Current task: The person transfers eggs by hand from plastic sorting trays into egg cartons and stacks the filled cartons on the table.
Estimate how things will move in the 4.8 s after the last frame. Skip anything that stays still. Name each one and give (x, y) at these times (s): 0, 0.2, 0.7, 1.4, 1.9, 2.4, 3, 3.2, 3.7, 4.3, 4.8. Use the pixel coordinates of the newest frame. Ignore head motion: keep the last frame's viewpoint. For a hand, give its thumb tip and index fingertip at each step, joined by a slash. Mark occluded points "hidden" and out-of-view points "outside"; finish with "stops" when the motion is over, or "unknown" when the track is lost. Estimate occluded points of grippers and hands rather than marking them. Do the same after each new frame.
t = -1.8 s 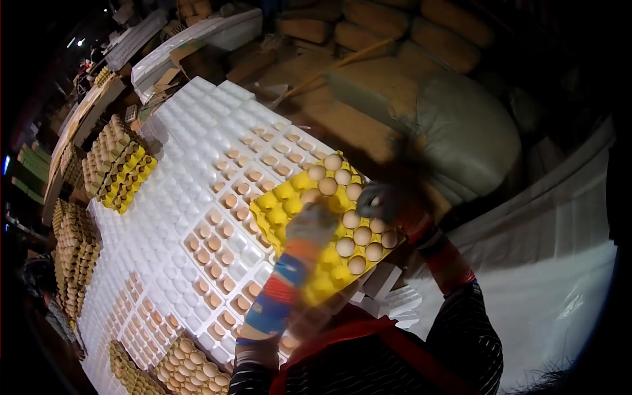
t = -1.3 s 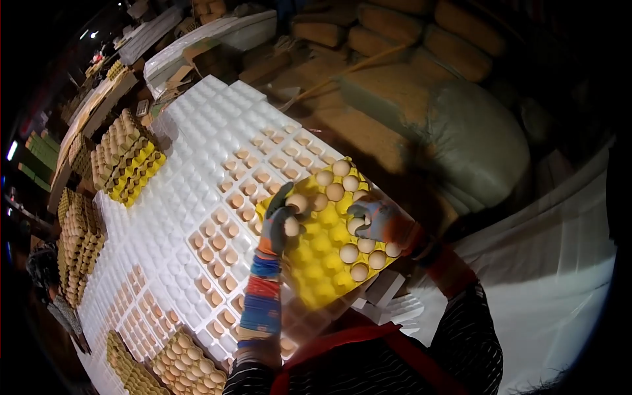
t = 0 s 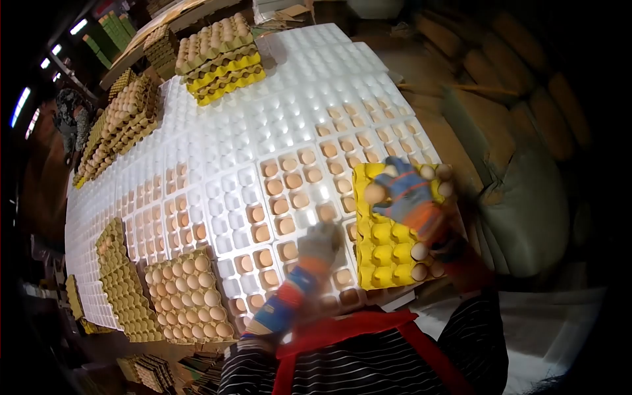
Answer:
egg: (427, 173) (427, 173) (427, 173) (427, 173) (427, 173) (427, 173) (431, 167) (428, 199) hidden hidden hidden
egg: (444, 172) (444, 172) (444, 172) (444, 172) (444, 172) (444, 172) (447, 172) (441, 171) (422, 167) (236, 241) hidden
egg: (420, 272) (420, 272) (420, 272) (420, 272) (420, 272) (420, 272) (420, 272) (420, 272) (415, 267) (296, 299) (214, 306)
left hand: (337, 244)/(333, 226) (304, 225)/(301, 211) (268, 224)/(264, 212) (269, 273)/(245, 259) (328, 246)/(326, 225) (426, 261)/(433, 237) (434, 171)/(431, 158) (432, 210)/(440, 194) (411, 279)/(413, 254) (244, 300)/(229, 285) (201, 301)/(203, 287)
right hand: (378, 206)/(378, 181) (330, 191)/(323, 184) (332, 258)/(334, 249) (233, 231)/(224, 220) (443, 230)/(450, 217) (454, 196)/(460, 192) (457, 175)/(458, 164) (447, 175)/(445, 165) (422, 183)/(422, 165) (244, 244)/(236, 231) (211, 249)/(202, 242)

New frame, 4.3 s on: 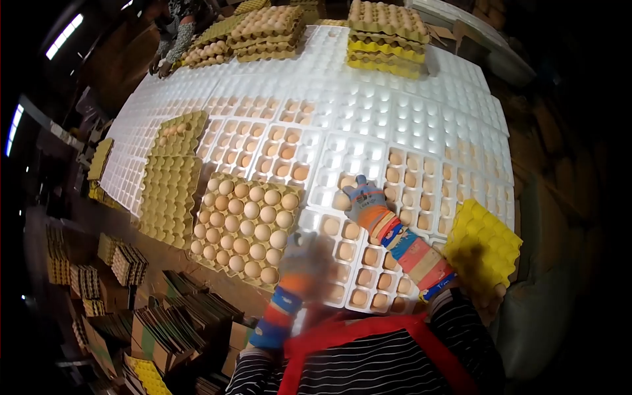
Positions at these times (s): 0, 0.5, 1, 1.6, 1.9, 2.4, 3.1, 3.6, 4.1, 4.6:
egg: (382, 281) (289, 249) hidden hidden hidden hidden hidden hidden hidden hidden
left hand: (328, 259)/(322, 237) (279, 238)/(290, 225) (339, 191)/(334, 177) (477, 326)/(494, 308) (492, 314)/(502, 301) (493, 286)/(500, 283) (336, 164)/(327, 155) (355, 160)/(353, 149) (382, 236)/(386, 221) (443, 293)/(439, 258)
right hand: (348, 207)/(346, 192) (311, 194)/(305, 182) (512, 271)/(513, 263) (506, 326)/(510, 321) (484, 318)/(492, 317) (492, 309)/(497, 307) (411, 221)/(426, 200) (370, 147)/(371, 138) (403, 178)/(414, 165) (503, 238)/(510, 233)

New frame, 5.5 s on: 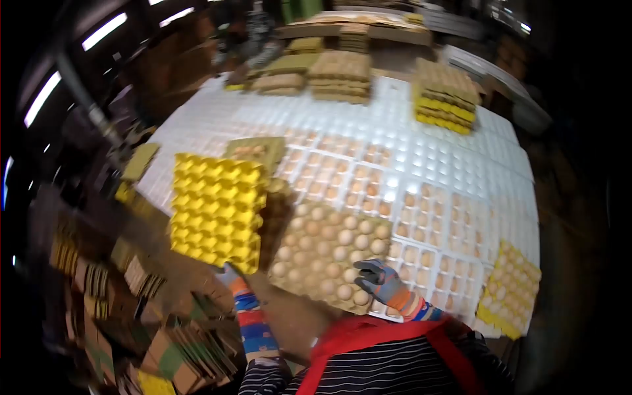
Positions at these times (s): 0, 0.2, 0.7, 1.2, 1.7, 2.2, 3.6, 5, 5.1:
yellow plastic egg tray: (217, 210) (240, 210) (266, 205) stops
left hand: (222, 262)/(215, 261) (232, 240)/(231, 238) (485, 313)/(501, 292) (494, 297)/(496, 285) (486, 319)/(496, 307) (505, 299)/(511, 289) (398, 171)/(393, 166) (491, 296)/(501, 283) (501, 283)/(505, 273)
right hand: (357, 283)/(357, 266) (419, 292)/(424, 278) (506, 322)/(512, 308) (508, 320)/(512, 312) (515, 314)/(523, 300) (508, 303)/(514, 293) (414, 177)/(415, 167) (522, 291)/(525, 285) (522, 292)/(524, 286)

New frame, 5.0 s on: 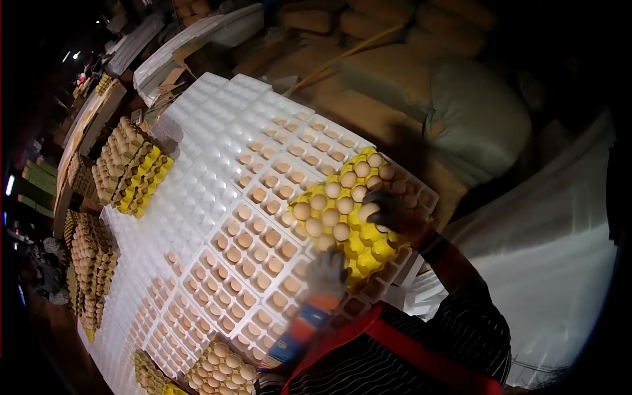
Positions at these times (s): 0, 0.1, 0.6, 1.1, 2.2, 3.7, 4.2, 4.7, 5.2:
left hand: (346, 270)/(339, 250) (334, 264)/(327, 250) (334, 252)/(319, 234) (316, 229)/(309, 214) (202, 193)/(198, 190) (358, 220)/(343, 199) (289, 211)/(277, 206) (313, 204)/(302, 185) (305, 219)/(291, 208)
right hand: (372, 222)/(366, 217) (374, 221)/(367, 218) (354, 223)/(345, 204) (331, 217)/(324, 199) (217, 172)/(213, 169) (357, 197)/(352, 184) (358, 201)/(350, 190) (362, 180)/(357, 172) (347, 180)/(335, 166)

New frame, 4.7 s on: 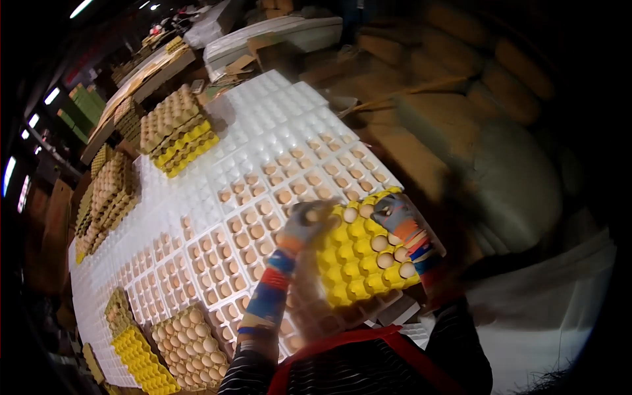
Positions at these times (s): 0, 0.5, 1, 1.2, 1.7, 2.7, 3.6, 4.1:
yellow plastic egg tray: (142, 361) (142, 361) (142, 361) (142, 361) (142, 361) (142, 361) (146, 363) (140, 382)
left hand: (326, 220)/(323, 200) (315, 231)/(308, 217) (237, 277)/(228, 268) (205, 255)/(195, 250) (210, 219)/(205, 208) (207, 274)/(191, 260) (169, 386)/(171, 384) outside
right hand: (378, 214)/(377, 205) (365, 209)/(359, 194) (350, 206)/(346, 184) (279, 225)/(277, 202) (227, 208)/(225, 194) (212, 215)/(209, 220) (175, 346)/(170, 340) (195, 318)/(195, 317)

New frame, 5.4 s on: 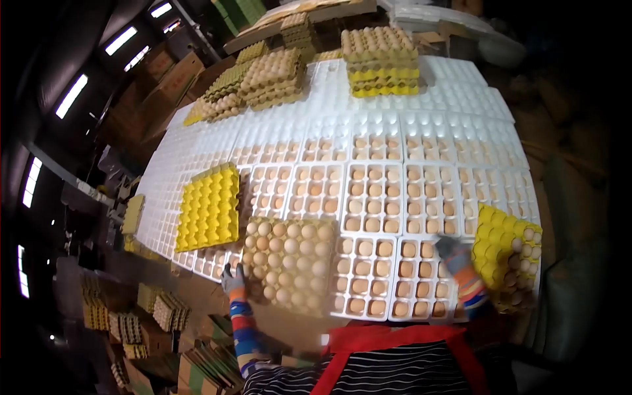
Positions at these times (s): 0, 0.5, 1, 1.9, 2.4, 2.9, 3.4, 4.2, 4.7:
yellow plastic egg tray: (507, 257) (507, 257) (507, 257) (496, 253) (372, 263) (387, 245) (383, 248) (242, 321) (192, 362)
cardboard tray full of eggs: (288, 265) (286, 260) (376, 253) (388, 259) hidden hidden hidden hidden hidden
left hand: (240, 267)/(229, 264) (243, 260)/(246, 265) (318, 260)/(317, 262) (480, 259)/(471, 239) (386, 331)/(374, 304) (351, 260)/(332, 238) (345, 261)/(335, 248) (217, 354)/(218, 340) (185, 387)/(185, 382)
right hand: (437, 248)/(437, 240) (315, 281)/(331, 278) (414, 270)/(426, 261) (531, 271)/(531, 264) (393, 210)/(393, 200) (391, 220)/(390, 208) (367, 242)/(365, 233) (262, 279)/(259, 278) (182, 328)/(185, 330)

